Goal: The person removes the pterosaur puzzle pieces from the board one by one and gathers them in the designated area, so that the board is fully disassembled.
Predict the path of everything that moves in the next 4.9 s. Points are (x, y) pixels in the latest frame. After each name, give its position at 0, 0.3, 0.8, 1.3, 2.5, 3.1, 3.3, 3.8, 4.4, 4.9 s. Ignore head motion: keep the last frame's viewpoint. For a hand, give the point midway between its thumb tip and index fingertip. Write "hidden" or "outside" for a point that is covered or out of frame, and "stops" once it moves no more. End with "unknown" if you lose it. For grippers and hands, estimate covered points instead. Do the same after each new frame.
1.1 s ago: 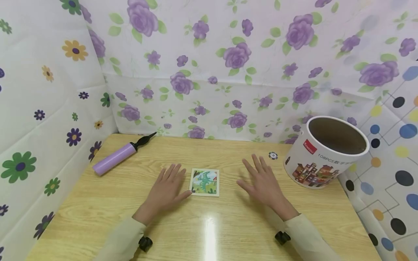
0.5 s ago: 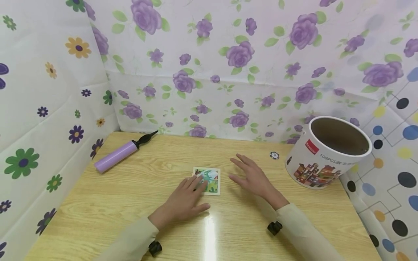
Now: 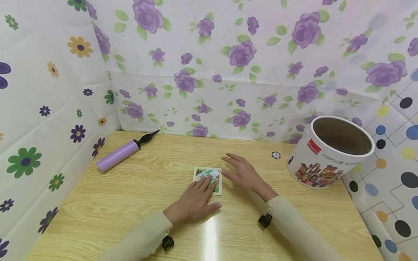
puzzle piece with dark green and brown corner: (200, 172) (200, 172) (200, 172) (200, 172) (200, 171) (201, 170) (201, 170) (205, 167) (226, 167) (232, 171)
right hand: (219, 164) (214, 161) (207, 163) (200, 166) (196, 170) (196, 170) (196, 169) (204, 162) (224, 162) (229, 166)

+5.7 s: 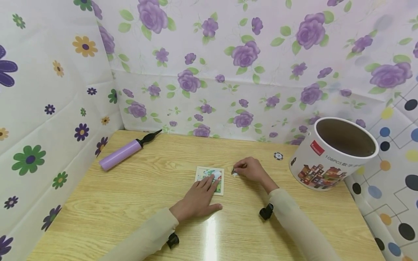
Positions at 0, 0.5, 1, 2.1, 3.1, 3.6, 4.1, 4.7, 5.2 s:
teal and white puzzle piece: (210, 173) (210, 173) (210, 173) (208, 173) (210, 172) (218, 170) (237, 171) (246, 172) (247, 173)
right hand: (232, 167) (225, 166) (216, 167) (203, 171) (207, 166) (217, 165) (233, 166) (242, 168) (243, 169)

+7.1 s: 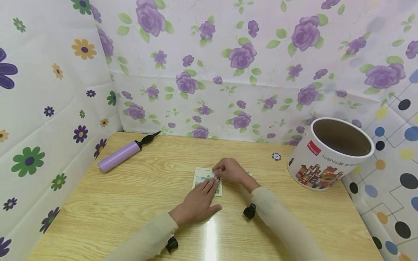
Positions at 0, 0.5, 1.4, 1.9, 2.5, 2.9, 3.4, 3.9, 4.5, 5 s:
pale puzzle piece with red mark: (216, 175) (215, 176) (216, 175) (225, 173) (251, 172) (257, 175) stops
right hand: (212, 170) (211, 174) (214, 170) (222, 167) (247, 166) (252, 169) (252, 170) (249, 167) (230, 165) (214, 166)

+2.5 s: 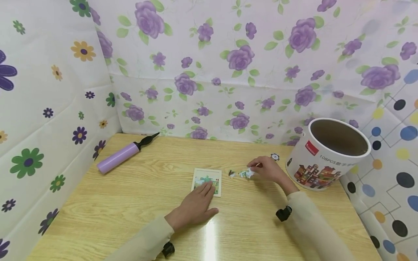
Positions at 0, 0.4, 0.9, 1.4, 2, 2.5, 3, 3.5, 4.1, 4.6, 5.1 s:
pale blue puzzle piece: (199, 181) (199, 181) (199, 181) (199, 181) (199, 181) (199, 181) (199, 181) (199, 181) (199, 181) (200, 181) (209, 176)
right hand: (245, 167) (251, 169) (251, 170) (248, 168) (229, 166) (213, 167) (202, 173) (199, 177) (198, 177) (197, 175) (208, 172)

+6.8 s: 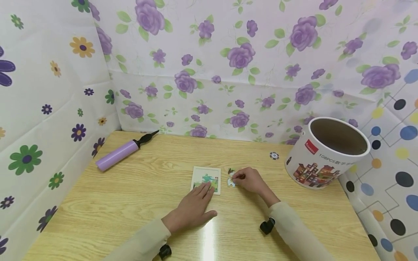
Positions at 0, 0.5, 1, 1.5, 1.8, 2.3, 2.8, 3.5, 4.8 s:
right hand: (230, 179) (224, 174) (210, 171) (205, 172) (204, 173) stops

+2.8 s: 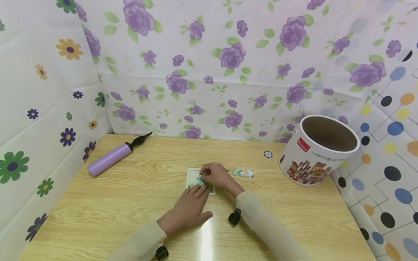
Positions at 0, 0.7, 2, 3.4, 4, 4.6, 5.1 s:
turquoise puzzle piece: (201, 181) (201, 181) (201, 182) (233, 180) (238, 184) stops
right hand: (198, 175) (198, 175) (198, 176) (232, 171) (235, 176) (234, 176) (220, 173)

